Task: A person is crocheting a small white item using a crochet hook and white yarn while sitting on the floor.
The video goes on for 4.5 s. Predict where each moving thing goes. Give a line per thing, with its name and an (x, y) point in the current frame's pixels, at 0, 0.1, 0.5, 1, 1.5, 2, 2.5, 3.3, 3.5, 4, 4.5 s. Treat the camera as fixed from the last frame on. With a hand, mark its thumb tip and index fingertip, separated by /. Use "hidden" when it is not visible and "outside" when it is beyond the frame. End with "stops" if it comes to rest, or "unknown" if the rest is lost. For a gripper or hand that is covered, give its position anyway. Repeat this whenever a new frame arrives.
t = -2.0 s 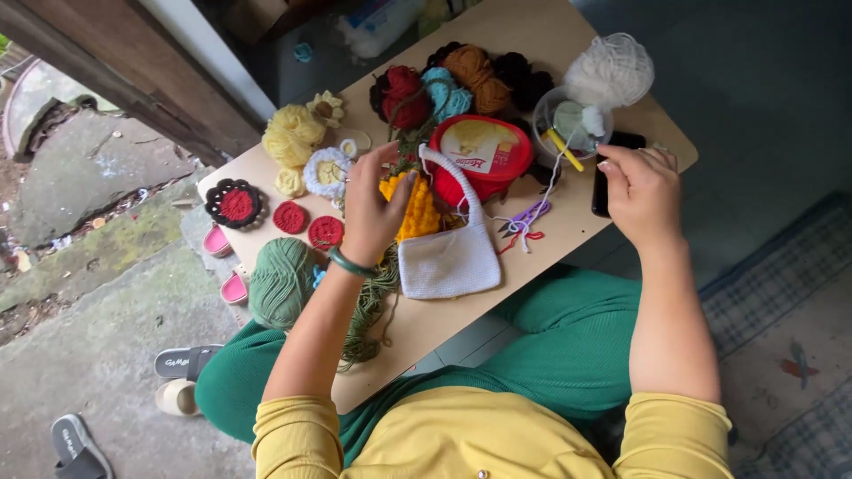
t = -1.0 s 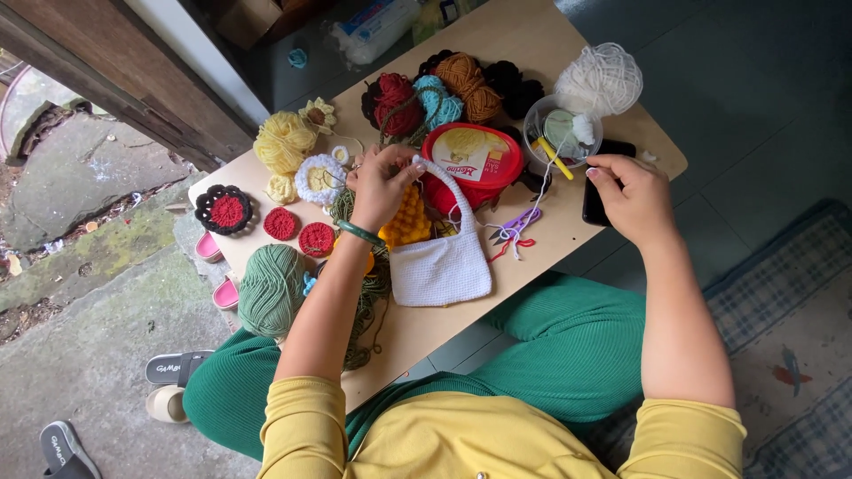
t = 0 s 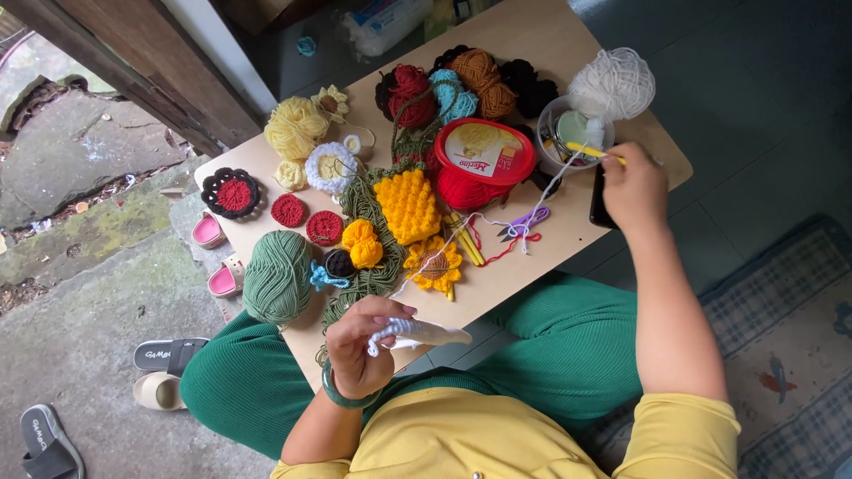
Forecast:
small white crocheted bag: (421, 333) (421, 330) (426, 327) (404, 313) (397, 357) (405, 338) (409, 343) stops
yellow crochet hook: (588, 150) (609, 153) (632, 164) (705, 154) (491, 270) (430, 256) (439, 257) (447, 263) (461, 254) (465, 246) (460, 260)
left hand: (390, 338)/(383, 329) (386, 334)/(379, 324) (392, 315)/(387, 310) (383, 264)/(384, 252) (400, 269)/(398, 251) (394, 235)/(390, 214) (414, 247)/(411, 227) (434, 250)/(431, 226) (437, 251)/(424, 233) (419, 253)/(423, 247) (440, 248)/(433, 216)
right hand: (609, 157)/(611, 154) (634, 157)/(631, 156) (665, 170)/(658, 167) (691, 193)/(703, 157) (482, 287)/(475, 273) (441, 260)/(427, 245) (442, 257)/(419, 227) (455, 252)/(439, 218) (444, 265)/(439, 222) (445, 252)/(450, 215) (447, 254)/(453, 224)

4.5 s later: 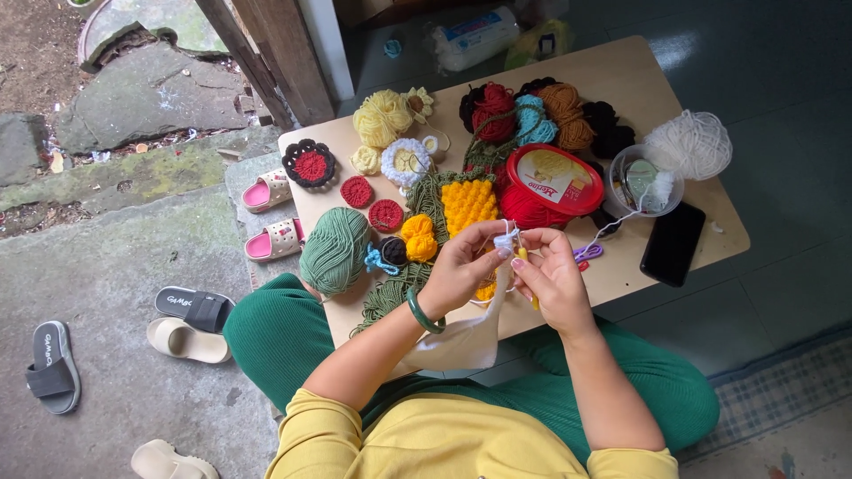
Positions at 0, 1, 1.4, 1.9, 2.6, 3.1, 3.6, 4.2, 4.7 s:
yellow crochet hook: (526, 269) (523, 272) hidden hidden hidden (525, 289) (520, 270) (539, 283) (535, 290)
left hand: (509, 253)/(509, 222) (505, 269)/(505, 222) (503, 267)/(504, 227) (503, 261)/(503, 228) (508, 263)/(497, 218) (508, 265)/(493, 219) (505, 268)/(490, 214) (505, 268)/(504, 219) (520, 277)/(519, 224)
right hand: (514, 260)/(525, 234) (532, 276)/(516, 260) (548, 279)/(516, 263) (538, 280)/(513, 262) (526, 278)/(512, 257) (520, 276)/(515, 250) (527, 273)/(518, 258) (544, 287)/(529, 272) (533, 277)/(523, 248)

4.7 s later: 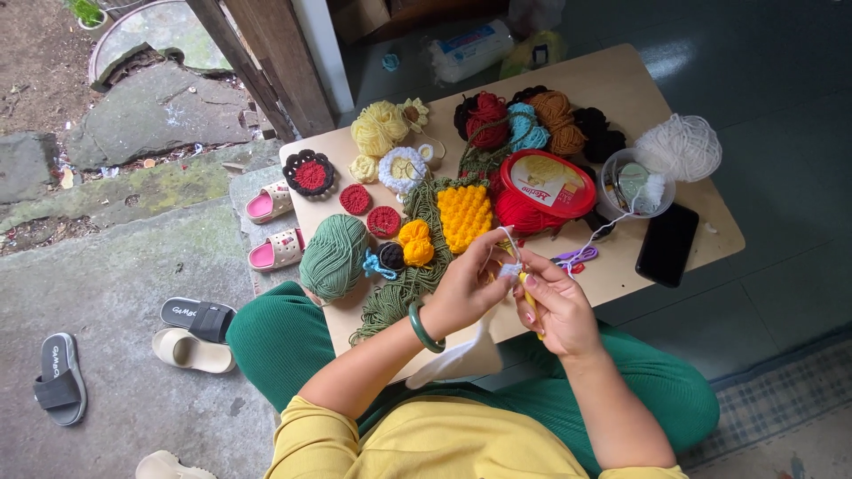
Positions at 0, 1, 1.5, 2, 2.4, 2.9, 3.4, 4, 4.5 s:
small white crocheted bag: (463, 353) (488, 343) (487, 343) (487, 344) (488, 344) (489, 344) (490, 345) (494, 346) (498, 343)
left hand: (513, 280)/(511, 228) (509, 288)/(519, 248) (509, 289)/(521, 248) (510, 291)/(523, 252) (509, 289)/(523, 251) (520, 298)/(529, 249) (515, 295)/(519, 251) (516, 288)/(511, 250) (517, 289)/(504, 244)
right hand: (526, 280)/(516, 252) (548, 300)/(539, 294) (550, 300)/(539, 292) (555, 306)/(540, 298) (550, 301)/(538, 292) (545, 300)/(527, 278) (551, 304)/(526, 289) (551, 312)/(525, 292) (538, 307)/(519, 284)

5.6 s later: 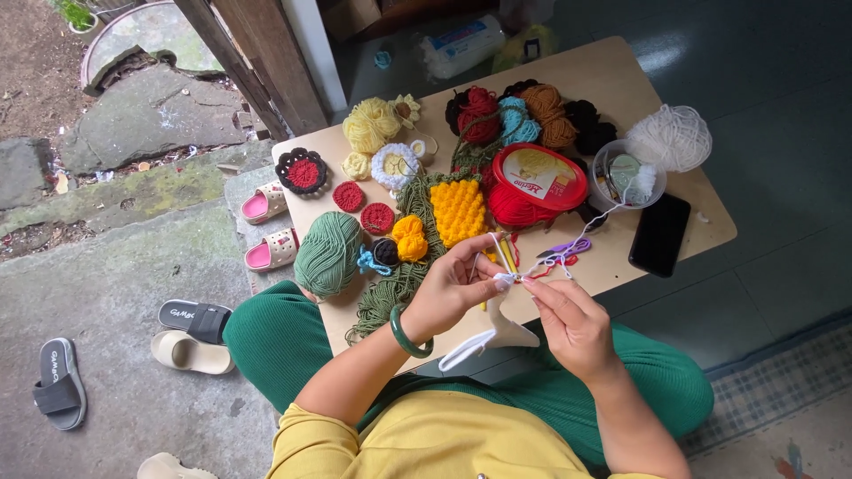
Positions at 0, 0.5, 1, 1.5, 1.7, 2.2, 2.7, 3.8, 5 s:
small white crocheted bag: (491, 334) (487, 340) (486, 338) (482, 338) (483, 340) (484, 339) (496, 332) (480, 338) (431, 337)
yellow crochet hook: (527, 283) (538, 301) (535, 292) (538, 303) (540, 312) (541, 315) (551, 301) (540, 302) (517, 264)
left hand: (508, 290)/(499, 235) (516, 292)/(519, 247) (513, 294)/(517, 245) (517, 298)/(521, 246) (519, 301)/(523, 250) (521, 294)/(532, 257) (514, 293)/(512, 234) (505, 294)/(518, 251) (499, 259)/(493, 205)
right hand: (536, 297)/(523, 282) (542, 301)/(525, 272) (537, 298)/(529, 279) (544, 304)/(530, 284) (543, 303)/(526, 281) (545, 301)/(530, 277) (547, 302)/(549, 283) (554, 312)/(544, 304) (523, 269)/(509, 250)

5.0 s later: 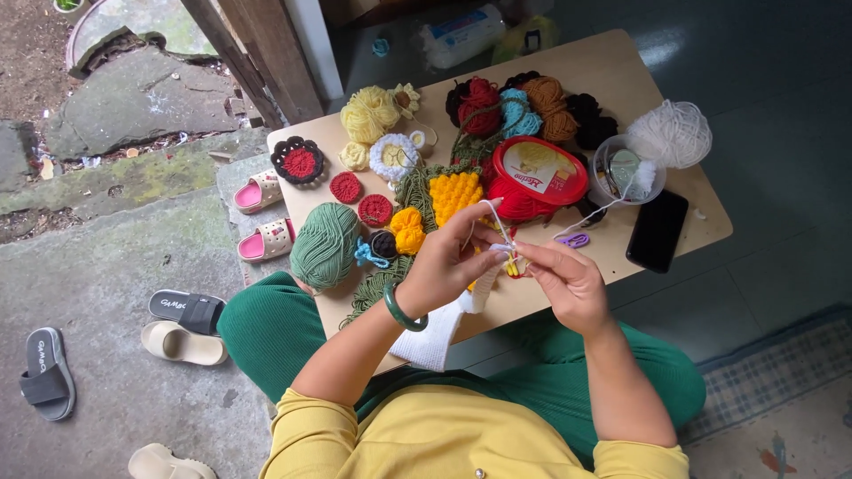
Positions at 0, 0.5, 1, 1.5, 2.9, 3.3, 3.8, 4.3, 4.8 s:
yellow crochet hook: (522, 259) hidden hidden hidden (521, 267) (524, 270) (533, 287) (534, 274) (536, 278)
left hand: (504, 254)/(499, 199) (506, 262)/(501, 212) (509, 262)/(498, 213) (510, 264)/(497, 216) (513, 271)/(494, 208) (502, 263)/(499, 209) (516, 274)/(529, 234) (508, 270)/(511, 222) (507, 274)/(518, 237)
right hand: (528, 264)/(514, 245) (548, 276)/(521, 260) (534, 279)/(514, 259) (528, 280)/(512, 258) (526, 271)/(519, 248) (538, 282)/(521, 267) (536, 281)/(520, 251) (538, 278)/(531, 260) (551, 293)/(538, 285)

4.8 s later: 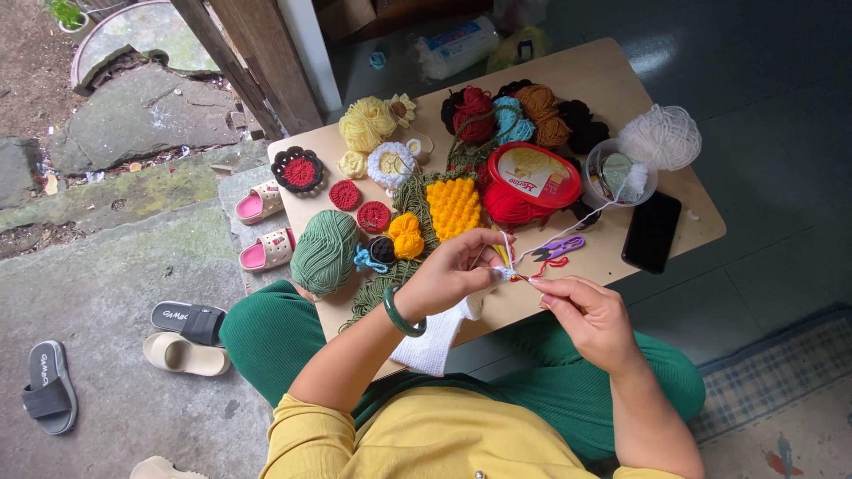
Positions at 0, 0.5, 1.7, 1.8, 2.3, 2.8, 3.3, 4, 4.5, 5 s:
small white crocheted bag: (434, 339) (434, 341) (431, 342) (437, 355) (440, 357) (443, 359) stops
left hand: (501, 278)/(512, 241) (513, 287)/(520, 247) (505, 275)/(514, 254) (506, 274)/(514, 251) (505, 273)/(514, 250) (506, 270)/(519, 254) (508, 270)/(518, 252) (506, 278)/(513, 249) (509, 274)/(521, 261) (506, 272)/(513, 253)
right hand: (545, 295)/(532, 287) (550, 294)/(532, 270) (534, 294)/(514, 273) (533, 293)/(515, 272) (533, 292)/(515, 270) (532, 293)/(516, 271) (530, 291)/(518, 266) (530, 295)/(514, 272) (532, 295)/(515, 272) (529, 289)/(516, 263)

